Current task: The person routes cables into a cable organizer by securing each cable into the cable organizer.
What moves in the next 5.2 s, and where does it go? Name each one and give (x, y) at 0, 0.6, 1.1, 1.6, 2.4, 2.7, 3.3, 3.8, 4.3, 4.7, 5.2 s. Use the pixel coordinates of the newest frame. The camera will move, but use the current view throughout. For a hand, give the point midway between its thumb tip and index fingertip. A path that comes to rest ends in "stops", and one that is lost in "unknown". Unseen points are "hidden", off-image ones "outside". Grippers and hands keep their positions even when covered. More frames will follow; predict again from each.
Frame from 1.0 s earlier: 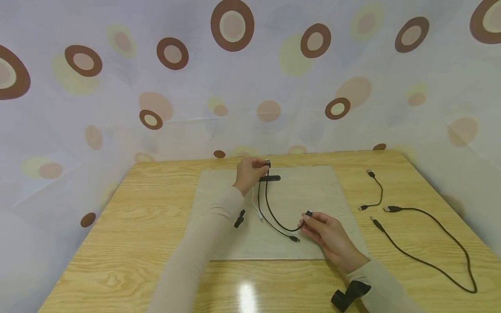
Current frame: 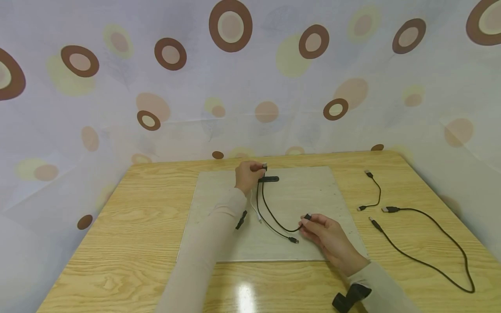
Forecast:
right hand: (306, 218) (304, 220) (305, 220) (305, 220) (306, 221) (305, 222) (304, 228) (301, 230) stops

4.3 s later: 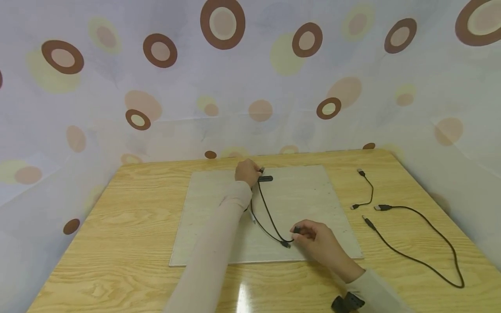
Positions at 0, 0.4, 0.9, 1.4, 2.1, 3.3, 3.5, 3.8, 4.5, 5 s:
left hand: (266, 170) (265, 170) (265, 172) (266, 177) (266, 176) (265, 182) (264, 184) (265, 186) (267, 187) (270, 184)
right hand: (295, 230) (297, 231) (295, 230) (294, 231) (292, 229) (297, 231) (300, 233) (304, 234) (308, 232) (309, 230)

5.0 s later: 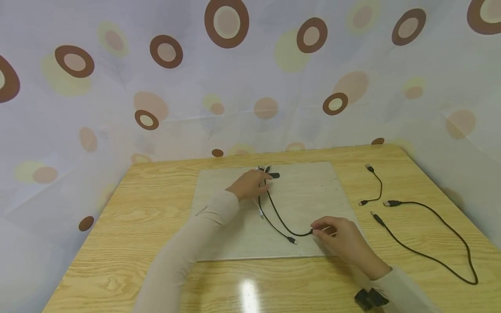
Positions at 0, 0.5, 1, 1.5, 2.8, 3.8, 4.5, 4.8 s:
long black USB cable: (476, 279) (476, 279) (476, 279) (476, 279) (470, 282) (459, 294) (450, 294) (451, 294)
left hand: (277, 182) (283, 184) (297, 194) (315, 212) (322, 227) (323, 229) (328, 226) (341, 226)
right hand: (315, 227) (330, 215) (368, 199) (404, 192) (400, 201) (402, 200) (412, 186) (416, 183)

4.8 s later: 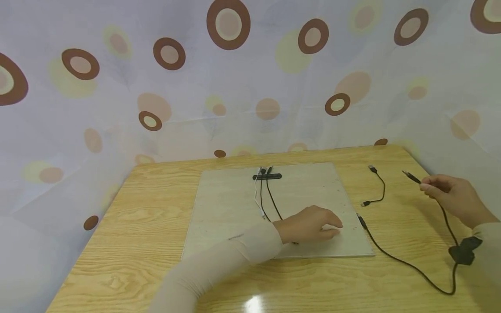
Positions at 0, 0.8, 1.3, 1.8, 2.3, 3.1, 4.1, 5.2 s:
long black USB cable: (452, 294) (449, 295) (441, 294) (437, 291) (437, 294) (438, 293) (434, 291) (382, 271)
left hand: (342, 227) (369, 233) (369, 230) (369, 227) (373, 226) (372, 225) (363, 222) (329, 211)
right hand: (420, 184) (417, 186) (415, 187) (419, 188) (418, 189) (419, 191) (422, 189) (409, 185)

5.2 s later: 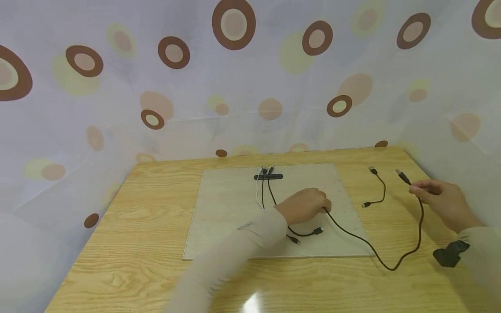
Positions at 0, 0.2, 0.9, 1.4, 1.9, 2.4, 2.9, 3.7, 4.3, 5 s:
long black USB cable: (390, 269) (377, 262) (344, 255) (318, 248) (296, 242) (276, 236) (263, 236) (257, 248) (256, 248) (251, 240)
left hand: (330, 211) (320, 209) (291, 206) (268, 205) (248, 204) (231, 205) (221, 206) (222, 209) stops
right hand: (409, 186) (405, 185) (384, 179) (364, 173) (346, 170) (327, 167) (311, 167) (291, 169) (287, 174) (280, 174)

